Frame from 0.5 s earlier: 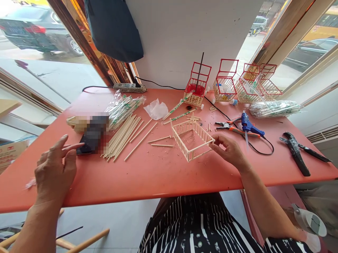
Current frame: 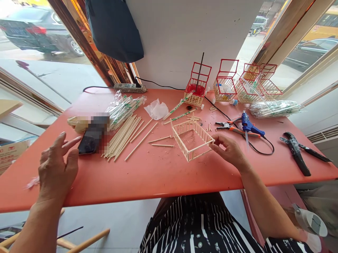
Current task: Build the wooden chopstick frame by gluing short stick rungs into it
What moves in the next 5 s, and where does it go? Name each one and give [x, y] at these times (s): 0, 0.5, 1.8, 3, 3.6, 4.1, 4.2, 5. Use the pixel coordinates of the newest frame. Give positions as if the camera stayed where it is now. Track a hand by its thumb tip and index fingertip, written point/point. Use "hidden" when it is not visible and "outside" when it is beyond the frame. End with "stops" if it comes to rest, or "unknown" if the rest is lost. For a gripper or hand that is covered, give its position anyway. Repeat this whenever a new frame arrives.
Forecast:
smartphone: [93, 136] [93, 136] [93, 136] [93, 136] [93, 136] [99, 126] [100, 125] [103, 124]
left hand: [79, 147]/[64, 132] [86, 145]/[71, 130] [65, 149]/[60, 135] [66, 149]/[45, 134] [99, 142]/[64, 132] unknown

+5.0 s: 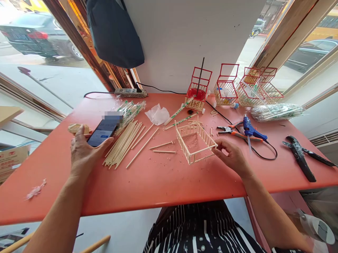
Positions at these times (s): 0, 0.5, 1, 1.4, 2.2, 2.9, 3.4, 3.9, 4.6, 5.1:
wooden chopstick frame: [195, 142] [200, 137] [200, 137] [201, 141] [202, 140] [202, 140] [199, 141] [198, 144] stops
smartphone: [104, 131] [111, 128] [111, 128] [111, 128] [111, 128] [109, 124] [107, 128] [104, 133] stops
left hand: [113, 138]/[85, 126] [120, 131]/[114, 123] [182, 151]/[183, 149] [180, 147]/[184, 147] unknown
right hand: [212, 148]/[214, 151] [215, 146]/[216, 147] [216, 146]/[217, 148] [218, 152]/[221, 153] [217, 151]/[219, 153] [217, 151]/[218, 153] [213, 155]/[214, 155] [211, 157]/[213, 158] [213, 160]/[213, 159] [212, 160]/[213, 158]

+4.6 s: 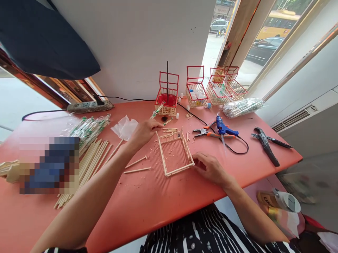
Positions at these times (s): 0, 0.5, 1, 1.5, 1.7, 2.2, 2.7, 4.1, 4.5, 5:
wooden chopstick frame: [175, 153] [175, 153] [173, 152] [172, 148] [169, 149] [171, 153] [170, 153] [170, 155] [170, 154] [175, 156]
short wooden stick rung: hidden hidden [148, 129] [134, 164] [145, 171] [165, 170] [164, 167] [163, 170] [164, 172] [155, 157]
left hand: [158, 129]/[164, 129] [164, 127]/[164, 128] [151, 131]/[147, 130] [136, 164]/[132, 166] [146, 171]/[143, 172] [165, 174]/[166, 175] [163, 169]/[164, 173] [163, 171]/[163, 173] [163, 175]/[162, 175] [157, 155]/[154, 157]
right hand: [192, 165]/[191, 164] [191, 166]/[191, 164] [189, 165]/[190, 164] [184, 149]/[190, 152] [182, 151]/[188, 155] [184, 160]/[190, 163] [183, 164]/[188, 167] [181, 167]/[187, 168] [182, 167]/[188, 169] [188, 167]/[192, 166]

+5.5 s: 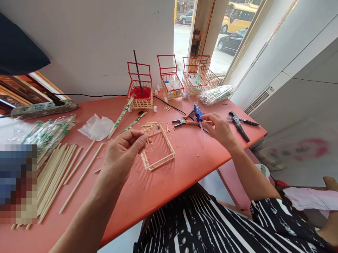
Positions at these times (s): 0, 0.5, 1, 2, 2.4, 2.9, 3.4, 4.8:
blue hot glue gun: [199, 114] [201, 113] [185, 108] [165, 125] stops
left hand: [148, 136]/[146, 138] [144, 135]/[142, 136] [141, 136]/[136, 135] [137, 135]/[134, 133] [137, 136]/[135, 133] [137, 135]/[135, 133] [138, 136]/[137, 134] [138, 135]/[139, 133]
right hand: [200, 124]/[198, 120] [205, 118]/[202, 112] [181, 117]/[179, 120] [164, 135]/[174, 141] stops

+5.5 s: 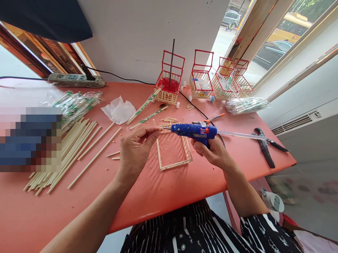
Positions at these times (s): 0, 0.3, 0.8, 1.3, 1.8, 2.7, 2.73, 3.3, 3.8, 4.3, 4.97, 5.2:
short wooden stick rung: [165, 131] [165, 132] [163, 129] [148, 124] [150, 127] stops
blue hot glue gun: [195, 131] [195, 131] [195, 132] [195, 134] [191, 137] [191, 137] [191, 137] [190, 137] [191, 136] [189, 138] stops
left hand: [159, 131]/[161, 130] [161, 132]/[164, 130] [161, 131]/[161, 129] [151, 126]/[148, 130] [152, 121]/[147, 129] [153, 121]/[147, 129] [153, 121]/[147, 129] [152, 122]/[146, 130] [153, 122]/[147, 131] [151, 125]/[147, 130] stops
right hand: [193, 142]/[200, 149] [193, 142]/[200, 149] [193, 143]/[197, 149] [191, 144]/[190, 146] [186, 149]/[192, 153] [186, 148]/[193, 153] [186, 148]/[194, 153] [185, 149]/[191, 152] [186, 147]/[193, 152] stops

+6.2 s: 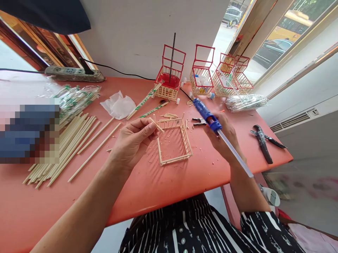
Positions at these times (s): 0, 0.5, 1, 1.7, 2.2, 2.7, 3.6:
short wooden stick rung: [156, 125] [159, 129] [161, 131] [170, 140] [171, 144] [172, 147] [199, 130]
blue hot glue gun: [207, 116] [224, 118] [222, 122] [226, 123] stops
left hand: [159, 125]/[153, 128] [162, 127]/[155, 130] [165, 130]/[158, 133] [176, 144]/[166, 140] [178, 150]/[166, 143] [178, 152]/[166, 146] [159, 142]/[166, 142]
right hand: [204, 126]/[206, 119] [227, 126]/[222, 119] [229, 130]/[220, 118] [174, 138]/[176, 142] [167, 146]/[173, 145] [170, 153]/[173, 149] [196, 130]/[196, 131]

